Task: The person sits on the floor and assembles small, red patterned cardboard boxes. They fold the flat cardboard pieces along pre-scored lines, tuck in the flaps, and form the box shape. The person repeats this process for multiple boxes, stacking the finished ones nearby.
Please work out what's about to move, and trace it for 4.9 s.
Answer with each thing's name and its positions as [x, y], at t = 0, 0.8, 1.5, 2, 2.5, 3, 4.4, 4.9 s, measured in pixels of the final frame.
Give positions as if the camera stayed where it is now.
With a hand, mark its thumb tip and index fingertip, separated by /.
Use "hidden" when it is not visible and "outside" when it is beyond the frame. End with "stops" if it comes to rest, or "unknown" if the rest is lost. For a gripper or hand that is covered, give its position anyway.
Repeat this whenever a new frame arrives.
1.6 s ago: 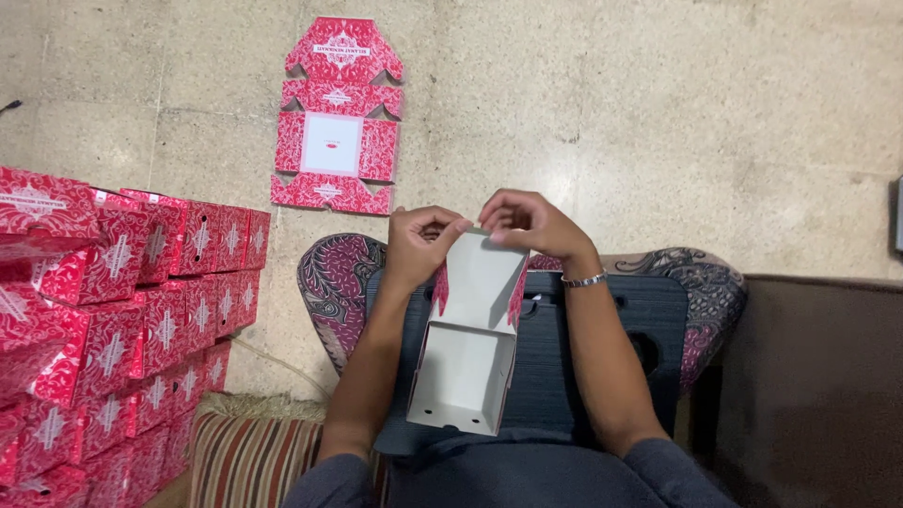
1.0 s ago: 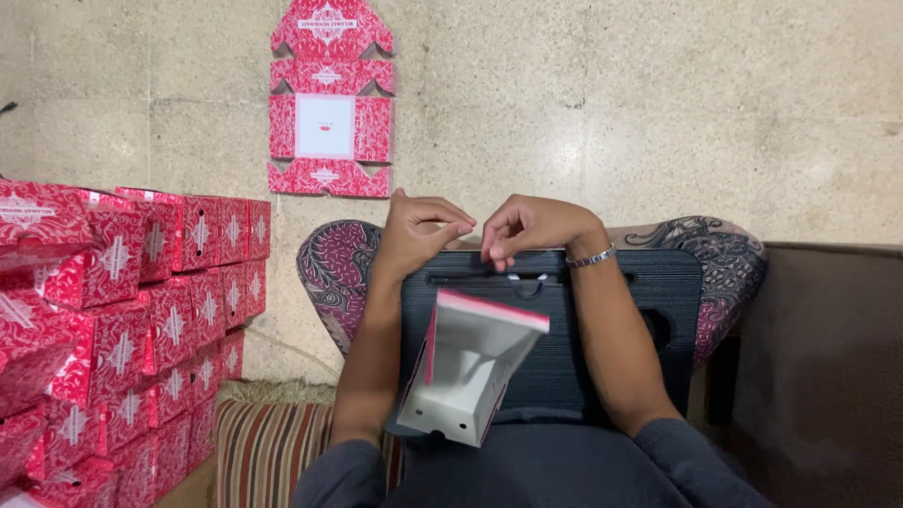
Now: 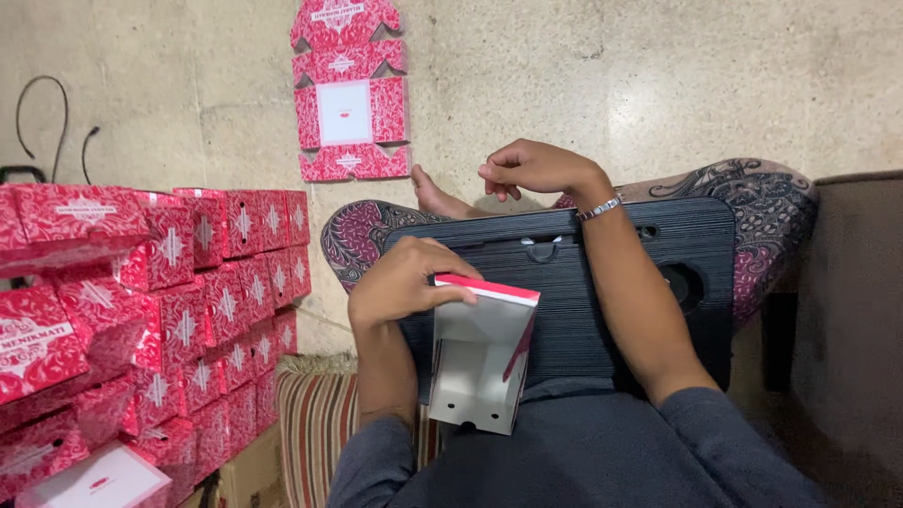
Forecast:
red patterned cardboard box: [480, 353] [511, 298] [495, 287] [487, 293] [473, 285] [472, 229] [490, 305] [492, 304]
left hand: [480, 303]/[484, 281] [476, 210]/[481, 192] [472, 199]/[471, 168] [460, 219]/[468, 181] [454, 192]/[467, 175] [407, 179]/[415, 172] [435, 318]/[454, 278] [442, 337]/[462, 287]
right hand: [480, 174]/[491, 196] [504, 197]/[508, 203] [508, 199]/[500, 184] [504, 215]/[496, 194] [503, 198]/[495, 189] [496, 206]/[461, 164] [527, 315]/[515, 255] [534, 317]/[518, 258]

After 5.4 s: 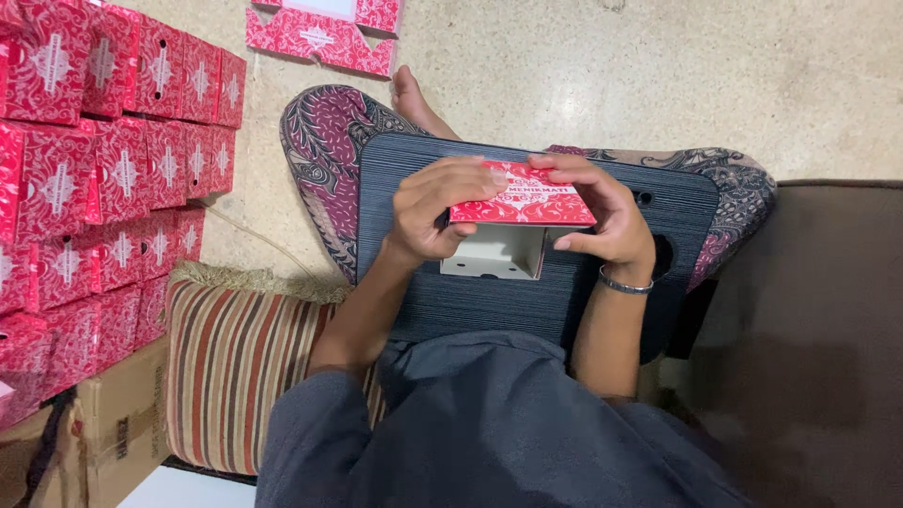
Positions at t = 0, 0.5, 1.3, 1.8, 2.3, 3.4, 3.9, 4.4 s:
red patterned cardboard box: [511, 217] [510, 218] [507, 209] [505, 207] [510, 187] [131, 321] outside outside
left hand: [476, 239]/[497, 193] [475, 242]/[498, 197] [471, 275]/[489, 245] [467, 248]/[472, 197] [483, 271]/[438, 163] [177, 422]/[52, 427] outside outside
right hand: [551, 248]/[549, 180] [547, 250]/[549, 183] [543, 292]/[519, 252] [518, 268]/[507, 251] [533, 245]/[581, 168] [411, 151]/[374, 96] [419, 132]/[375, 101] [420, 134]/[379, 109]

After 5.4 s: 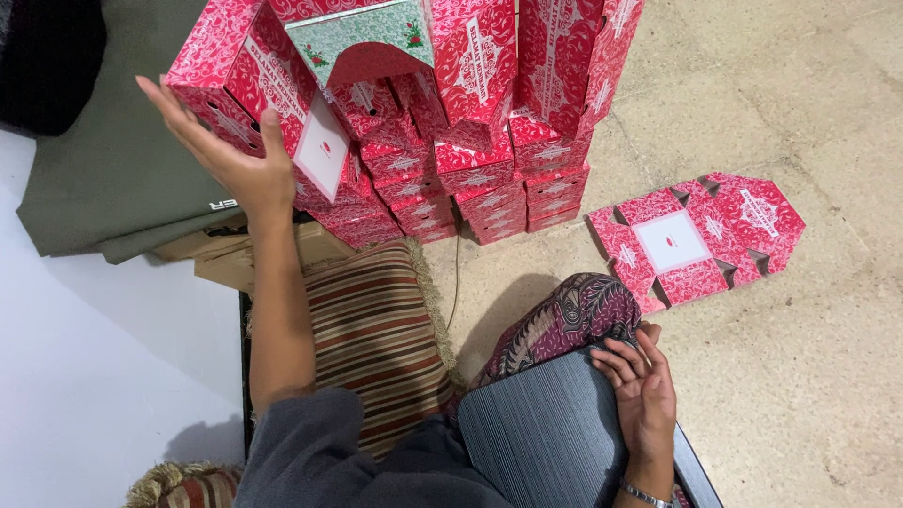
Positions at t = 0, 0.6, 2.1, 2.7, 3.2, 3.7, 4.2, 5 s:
flat red patterned box blank: [696, 240] [696, 240] [696, 240] [696, 240] [696, 240] [716, 225] [704, 226] [782, 214]
left hand: [267, 109]/[144, 89] [299, 152]/[197, 144] [285, 144]/[198, 127] [429, 204]/[395, 164] [758, 290]/[754, 258] [705, 313]/[716, 248] [714, 262]/[696, 244] [720, 219]/[725, 208]
right hand: [658, 379]/[639, 336] [656, 378]/[639, 336] [655, 376]/[635, 333] [653, 377]/[633, 335] [720, 398]/[676, 407] [717, 387]/[678, 374] [711, 380]/[669, 363] [721, 390]/[680, 366]

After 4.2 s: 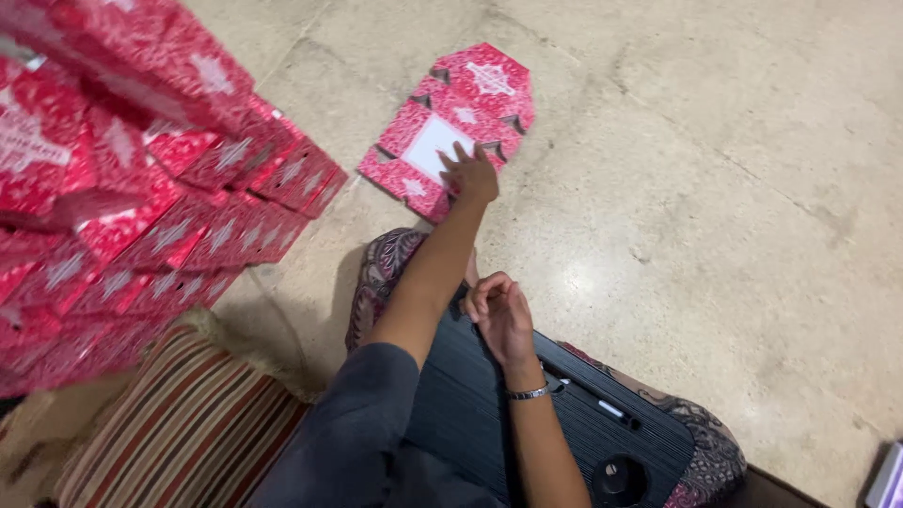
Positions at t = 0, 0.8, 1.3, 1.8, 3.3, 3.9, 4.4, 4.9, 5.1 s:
flat red patterned box blank: [453, 130] [484, 104] [554, 168] [636, 314] [526, 388] [504, 397] [517, 404] stops
left hand: [484, 151]/[464, 142] [449, 129]/[449, 113] [460, 130]/[475, 103] [532, 256]/[528, 248] [521, 315]/[539, 296] [516, 292]/[531, 274] [547, 328]/[548, 328] [541, 320]/[536, 320] [544, 319]/[536, 320]
right hand: [518, 282]/[483, 289] [528, 285]/[490, 287] [547, 309]/[536, 269] [716, 371]/[700, 292] [656, 360]/[607, 317] [559, 361]/[563, 342] [569, 350]/[566, 348] [547, 320]/[546, 328] [553, 325]/[556, 334]

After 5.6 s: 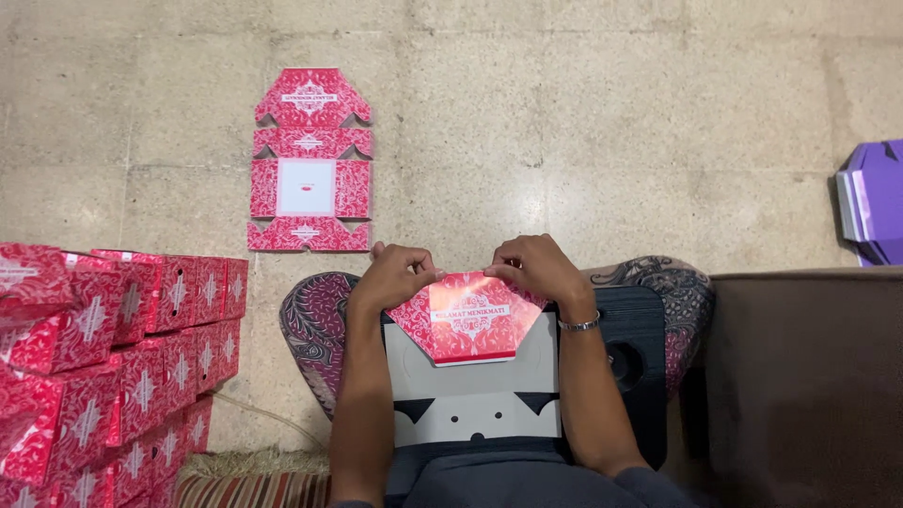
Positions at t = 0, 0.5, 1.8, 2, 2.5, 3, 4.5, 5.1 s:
flat red patterned box blank: [471, 356] [472, 364] [473, 370] [473, 370] [470, 357] [474, 328] [490, 383] [505, 494]
left hand: [437, 277]/[433, 282] [454, 282]/[444, 286] [446, 285]/[440, 286] [447, 285]/[442, 286] [438, 277]/[435, 282] [410, 284]/[434, 228] [463, 340]/[464, 317] outside
right hand: [487, 271]/[500, 275] [460, 281]/[471, 284] [473, 286]/[479, 286] [473, 284]/[478, 286] [492, 280]/[497, 283] [512, 244]/[512, 239] [544, 253]/[528, 230] [525, 427]/[514, 401]

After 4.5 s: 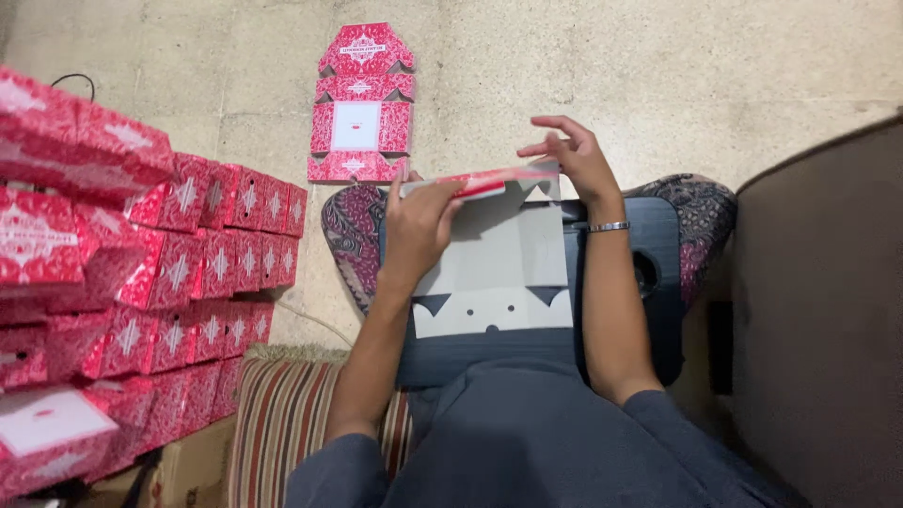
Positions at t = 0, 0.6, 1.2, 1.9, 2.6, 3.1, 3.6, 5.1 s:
flat red patterned box blank: [490, 247] [501, 348] [512, 338] [509, 334] [511, 337] [514, 333] [511, 337] [506, 293]
left hand: [464, 204]/[466, 185] [508, 383]/[507, 370] [487, 316]/[486, 284] [490, 309]/[473, 274] [490, 308]/[475, 274] [418, 320]/[440, 303] [456, 342]/[455, 303] [484, 415]/[508, 367]
right hand: [547, 133]/[536, 119] [520, 285]/[515, 271] [490, 313]/[479, 278] [536, 301]/[536, 268] [507, 313]/[502, 276] [605, 313]/[582, 273] [601, 309]/[573, 290] [592, 289]/[588, 277]

